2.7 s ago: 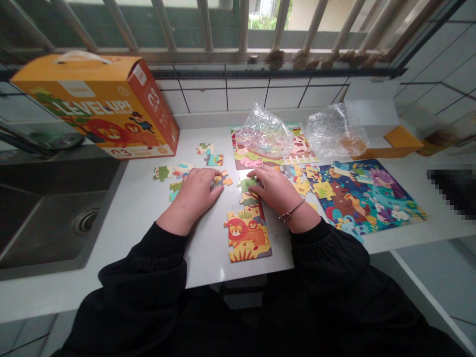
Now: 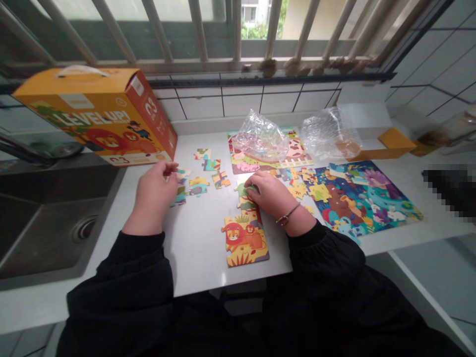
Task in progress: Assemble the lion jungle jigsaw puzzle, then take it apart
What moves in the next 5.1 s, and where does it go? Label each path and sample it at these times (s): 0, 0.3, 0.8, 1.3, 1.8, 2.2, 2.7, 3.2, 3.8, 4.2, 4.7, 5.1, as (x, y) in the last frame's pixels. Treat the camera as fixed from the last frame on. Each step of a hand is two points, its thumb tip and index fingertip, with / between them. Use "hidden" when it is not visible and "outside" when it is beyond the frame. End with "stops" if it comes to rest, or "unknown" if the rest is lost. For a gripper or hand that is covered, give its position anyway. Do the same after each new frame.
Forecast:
green and yellow crocodile puzzle piece: hidden hidden hidden hidden hidden hidden (275, 196) (275, 196) (275, 196) (276, 194) (299, 193) (272, 220)
light blue and orange puzzle piece: hidden hidden hidden hidden hidden (342, 224) (341, 229) (354, 212) hidden hidden hidden (344, 211)
left hand: (175, 176)/(177, 170) (172, 175)/(175, 173) (178, 180)/(182, 178) (162, 180)/(168, 176) (179, 181)/(182, 179) (183, 181)/(184, 180) (188, 182)/(189, 181) (196, 184)/(197, 186) (197, 185)/(197, 187) (198, 186)/(200, 187) (199, 186)/(200, 188) (206, 186)/(205, 188)
right hand: (250, 190)/(247, 191) (253, 183)/(250, 187) (252, 184)/(250, 188) (252, 185)/(250, 189) (251, 186)/(250, 190) (254, 195)/(254, 198) (342, 239)/(349, 228) (351, 223)/(357, 213) (304, 196)/(301, 187) (279, 204)/(274, 188) (308, 191)/(312, 195) (282, 222)/(289, 230)

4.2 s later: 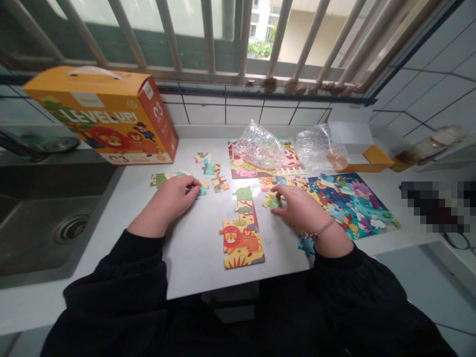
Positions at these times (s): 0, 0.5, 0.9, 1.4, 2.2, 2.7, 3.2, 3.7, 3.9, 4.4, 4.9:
green and yellow crocodile puzzle piece: (271, 200) (293, 199) (270, 224) (236, 230) (214, 234) (213, 233) (213, 234) (201, 228) (202, 227) (206, 223) (193, 231)
yellow puzzle piece with dark blue figure: (297, 220) (297, 220) (297, 220) (297, 220) (297, 220) (297, 220) (297, 220) (297, 220) (296, 220) (294, 220) (282, 223)
left hand: (198, 188)/(199, 190) (199, 189)/(200, 191) (206, 189)/(205, 191) (238, 224)/(235, 223) (216, 228)/(212, 226) (215, 226)/(211, 225) (207, 226)/(208, 225) (197, 222)/(198, 220) (197, 221)/(196, 221) (206, 214)/(203, 213) (206, 219)/(203, 217)
right hand: (274, 210)/(271, 194) (302, 198)/(306, 202) (279, 226)/(284, 233) (245, 236)/(249, 239) (248, 243)/(247, 245) (247, 244)/(247, 246) (247, 245)/(246, 246) (255, 244)/(254, 247) (281, 227)/(284, 222) (291, 223)/(295, 215) (285, 230)/(285, 218)

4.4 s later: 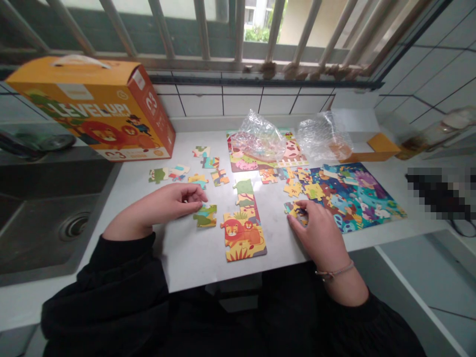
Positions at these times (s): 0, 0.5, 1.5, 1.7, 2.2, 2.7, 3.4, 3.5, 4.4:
green and yellow crocodile puzzle piece: (205, 216) (192, 225) stops
yellow puzzle piece with dark blue figure: (295, 211) (283, 215) (195, 202) (193, 202) (191, 202) (190, 202) (196, 201) stops
yellow puzzle piece with light green patch: (314, 191) (314, 191) (314, 191) (314, 191) (314, 191) (314, 191) hidden hidden (289, 196)
left hand: (205, 208)/(203, 207) (206, 213)/(203, 211) (189, 213)/(189, 206) (186, 215)/(190, 202) (185, 215)/(191, 196) (186, 215)/(190, 197) (197, 211)/(195, 203) (198, 212)/(198, 200) (200, 214)/(199, 200)
right hand: (292, 214)/(296, 206) (286, 221)/(286, 210) (207, 211)/(202, 214) (203, 209)/(201, 216) (198, 210)/(194, 215) (204, 209)/(192, 216) (266, 182)/(261, 182) (299, 185)/(302, 181) (294, 194)/(298, 192)

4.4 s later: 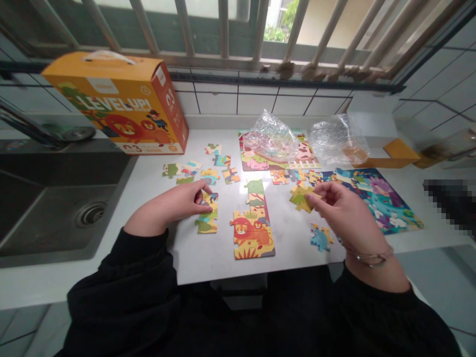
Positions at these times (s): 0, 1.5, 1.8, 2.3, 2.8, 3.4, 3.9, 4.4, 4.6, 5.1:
green and yellow crocodile puzzle piece: (207, 223) (207, 223) (204, 233) (206, 249) hidden hidden hidden hidden hidden (206, 253)
yellow puzzle piece with dark blue figure: (209, 200) (207, 204) (216, 212) (208, 215) (207, 219) (207, 219) (206, 220) (205, 220) (206, 220) (215, 220)
yellow puzzle piece with light green patch: (302, 197) (224, 226) (225, 226) (222, 244) (222, 247) (223, 248) (225, 248) (224, 248) (225, 248) (234, 245)
left hand: (210, 210)/(210, 196) (211, 213)/(208, 202) (226, 227)/(227, 212) (220, 248)/(225, 232) (220, 261)/(225, 235) (225, 263)/(226, 238) (226, 261)/(227, 238) (225, 261)/(230, 235) (225, 259)/(230, 238) (213, 254)/(211, 238)
right hand: (307, 195)/(311, 194) (236, 217)/(238, 209) (262, 230)/(260, 229) (250, 251)/(252, 256) (249, 251)/(252, 256) (248, 251)/(249, 253) (246, 258)/(238, 252) stops

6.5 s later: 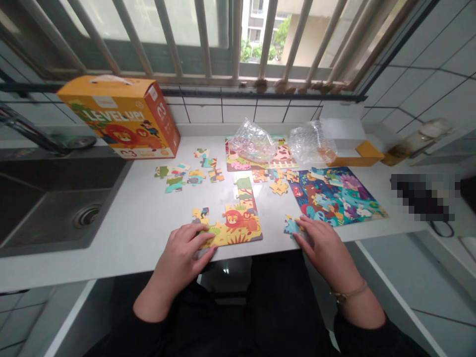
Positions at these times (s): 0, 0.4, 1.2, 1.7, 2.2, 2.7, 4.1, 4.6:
light blue puzzle piece with yellow edge: (292, 227) (277, 230) stops
right hand: (297, 234)/(295, 223) (291, 224)/(288, 219) (288, 236)/(283, 235) (290, 235)/(284, 233) (290, 235)/(284, 233) (290, 235)/(284, 233) (292, 234)/(293, 226) (290, 236)/(286, 237)

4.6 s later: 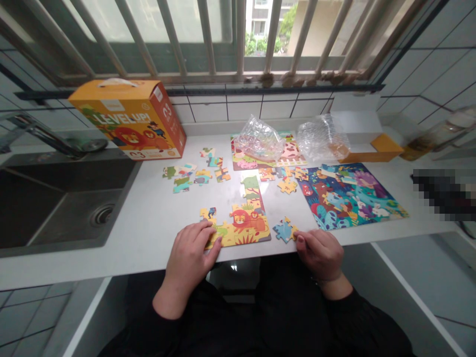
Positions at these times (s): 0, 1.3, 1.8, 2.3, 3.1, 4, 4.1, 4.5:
yellow puzzle piece with orange marks: (287, 185) (287, 185) (286, 186) (258, 184) (238, 203) (224, 216) stops
right hand: (299, 236)/(296, 237) (297, 190)/(300, 172) (285, 192)/(286, 179) (262, 188)/(266, 180) (250, 186)/(250, 203) (228, 226)/(225, 220) (226, 226)/(224, 220) (229, 217)/(226, 220)

